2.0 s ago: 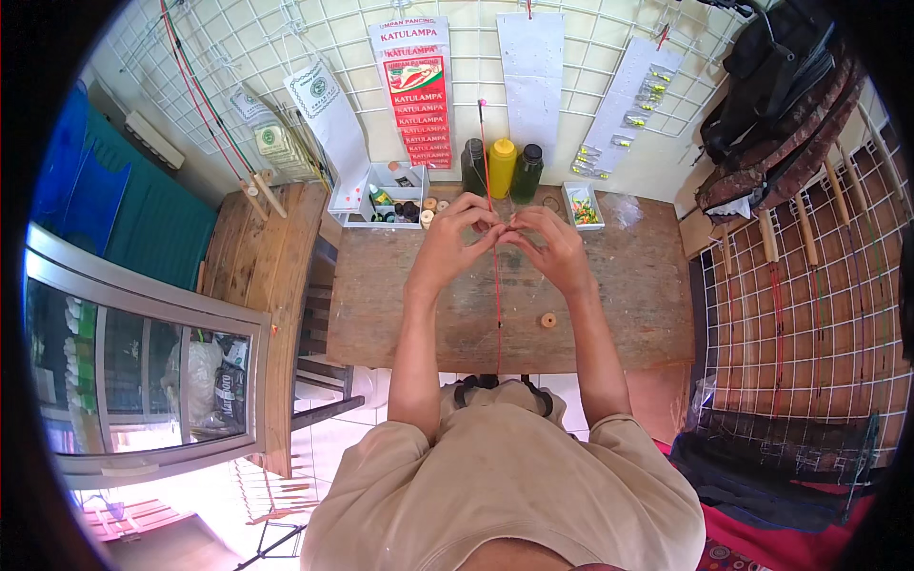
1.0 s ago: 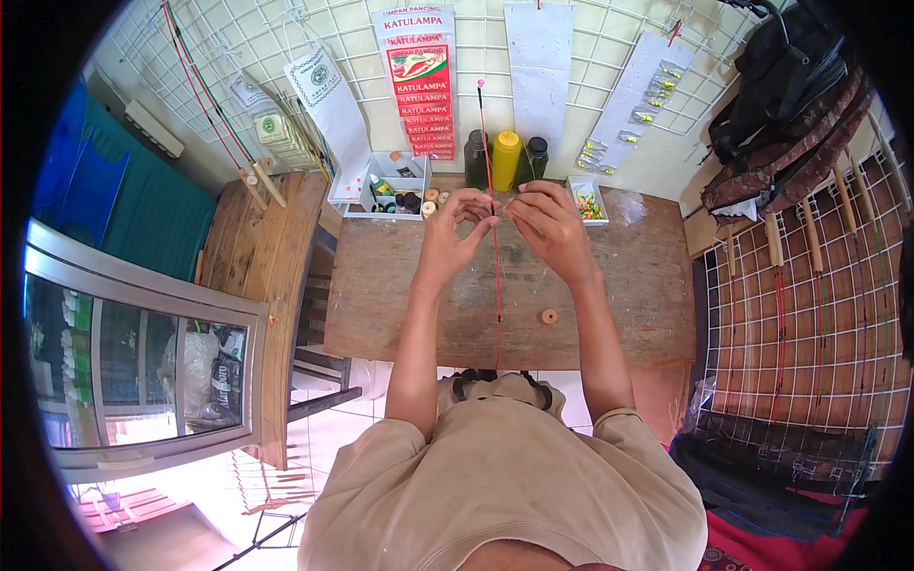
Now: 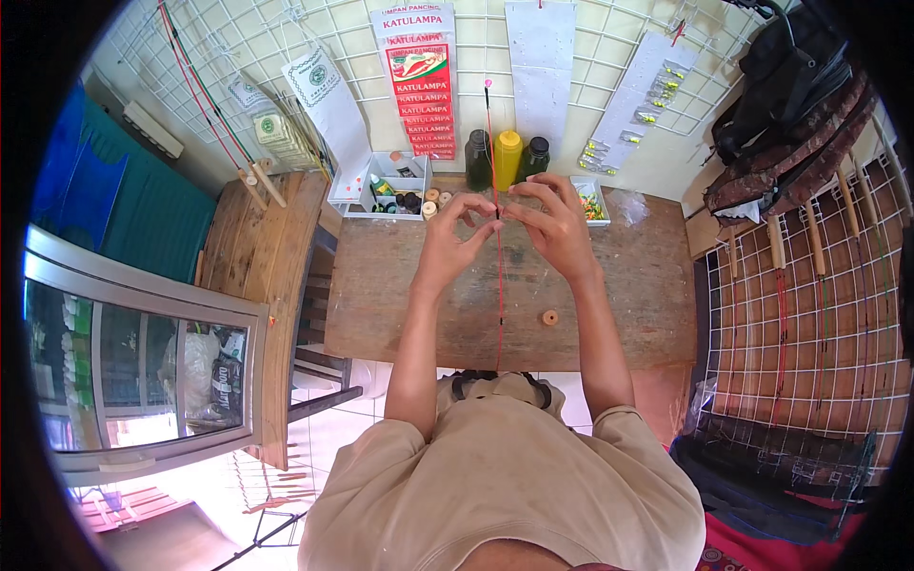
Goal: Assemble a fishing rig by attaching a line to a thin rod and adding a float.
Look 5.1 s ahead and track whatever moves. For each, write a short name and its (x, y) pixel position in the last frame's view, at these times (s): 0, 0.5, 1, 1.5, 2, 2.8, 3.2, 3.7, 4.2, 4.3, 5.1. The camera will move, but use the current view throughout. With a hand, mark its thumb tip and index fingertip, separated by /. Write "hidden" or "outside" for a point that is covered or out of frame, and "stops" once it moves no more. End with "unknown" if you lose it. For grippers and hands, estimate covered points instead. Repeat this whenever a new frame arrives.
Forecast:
right hand: (525, 216)/(509, 208) (516, 223)/(508, 210) (512, 222)/(504, 210) (505, 226)/(511, 198) (504, 225)/(506, 205) (503, 224)/(503, 220) (506, 223)/(504, 216) (503, 234)/(509, 228) (499, 239)/(510, 232) (500, 237)/(508, 229) (507, 222)/(513, 212)

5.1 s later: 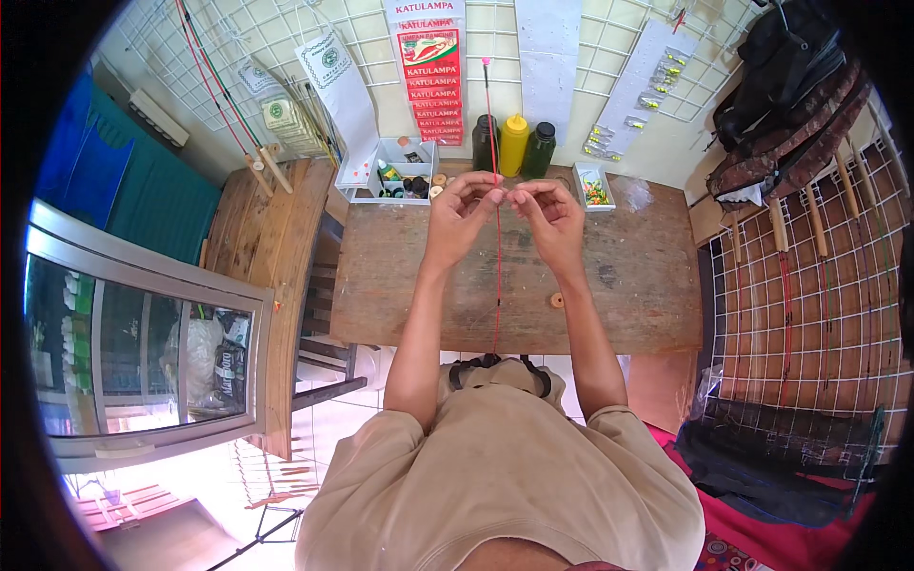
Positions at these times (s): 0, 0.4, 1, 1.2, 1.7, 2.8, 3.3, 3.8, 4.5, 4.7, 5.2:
left hand: (498, 195)/(496, 180) (500, 197)/(490, 177) (504, 195)/(486, 172) (504, 194)/(484, 172) (503, 192)/(483, 170) (502, 190)/(480, 168) (498, 189)/(476, 163) (498, 197)/(485, 169) (498, 194)/(486, 174) stops

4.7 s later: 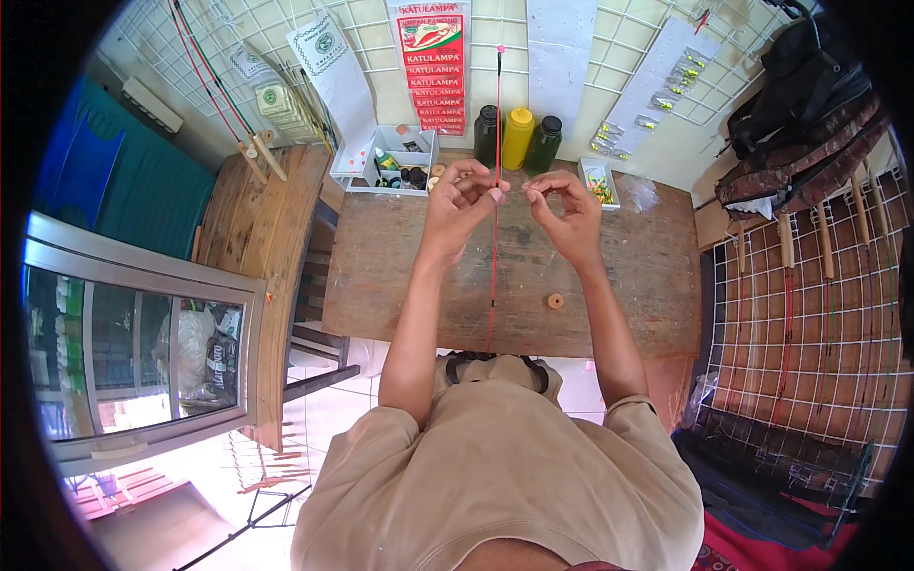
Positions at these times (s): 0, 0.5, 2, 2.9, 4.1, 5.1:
thin red fishing rod with pink tip: (497, 197) (497, 197) (508, 193) (524, 198) (502, 204) (502, 199)
left hand: (499, 193)/(487, 171) (498, 191)/(483, 173) (510, 193)/(501, 165) (515, 209)/(502, 171) (506, 209)/(499, 183) (504, 201)/(500, 191)

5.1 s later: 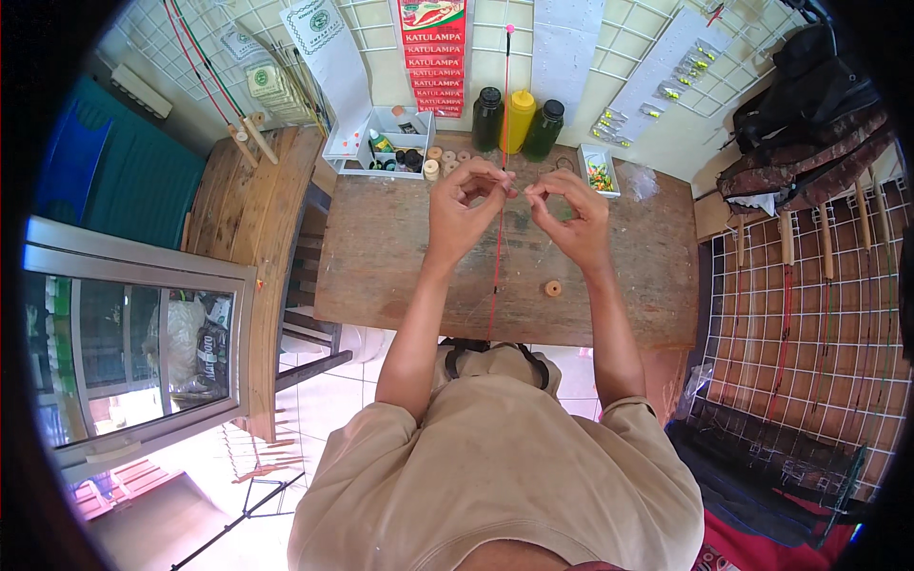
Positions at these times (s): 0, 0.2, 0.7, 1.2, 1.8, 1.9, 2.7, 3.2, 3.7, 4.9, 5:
thin red fishing rod with pink tip: (503, 184) (502, 185) (501, 184) (501, 185) (507, 186) (508, 186) (513, 183) (516, 181) stops
left hand: (504, 186)/(501, 176) (504, 186)/(504, 176) (504, 184)/(504, 173) (503, 183)/(498, 174) (506, 192)/(508, 177) (508, 189)/(509, 176) (513, 194)/(519, 182) stops
right hand: (533, 200)/(534, 189) (533, 201)/(534, 190) (531, 194)/(532, 184) (537, 191)/(539, 176) (541, 193)/(543, 181) (542, 192)/(545, 179) (541, 185)/(539, 170) (538, 183)/(534, 169) (537, 177)/(531, 155) (535, 176)/(532, 174) (535, 176)/(533, 174)

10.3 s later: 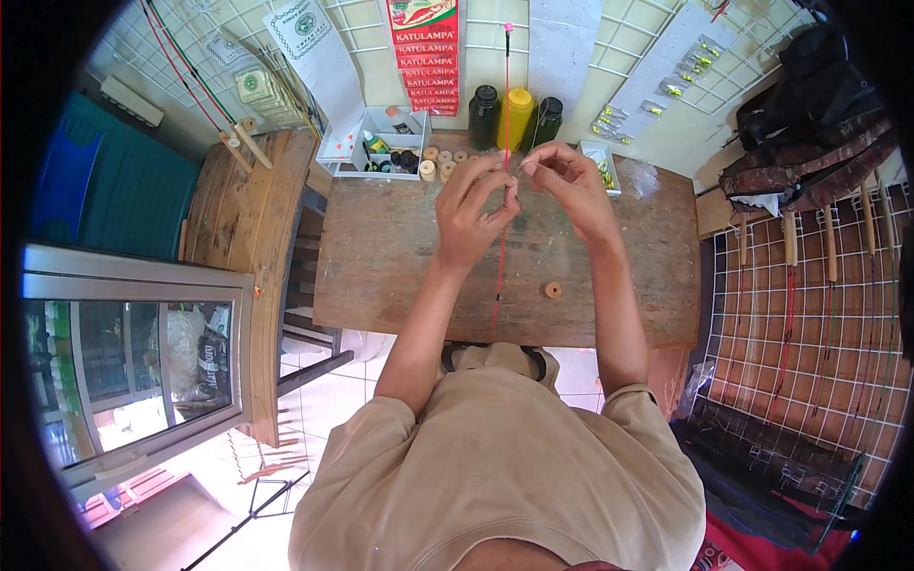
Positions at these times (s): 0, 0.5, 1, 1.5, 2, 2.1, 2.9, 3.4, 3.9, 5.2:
left hand: (509, 188)/(509, 178) (509, 179)/(506, 171) (513, 175)/(504, 164) (501, 173)/(482, 159) (500, 172)/(475, 154) (498, 171)/(473, 152) (498, 168)/(477, 148) stops
right hand: (528, 171)/(526, 164) (516, 155)/(515, 152) (529, 160)/(525, 159) (520, 164)/(515, 150) (514, 165)/(507, 155) (514, 166)/(507, 158) (521, 173)/(529, 157) (522, 170)/(538, 157) (512, 172)/(533, 142) (512, 162)/(534, 123)

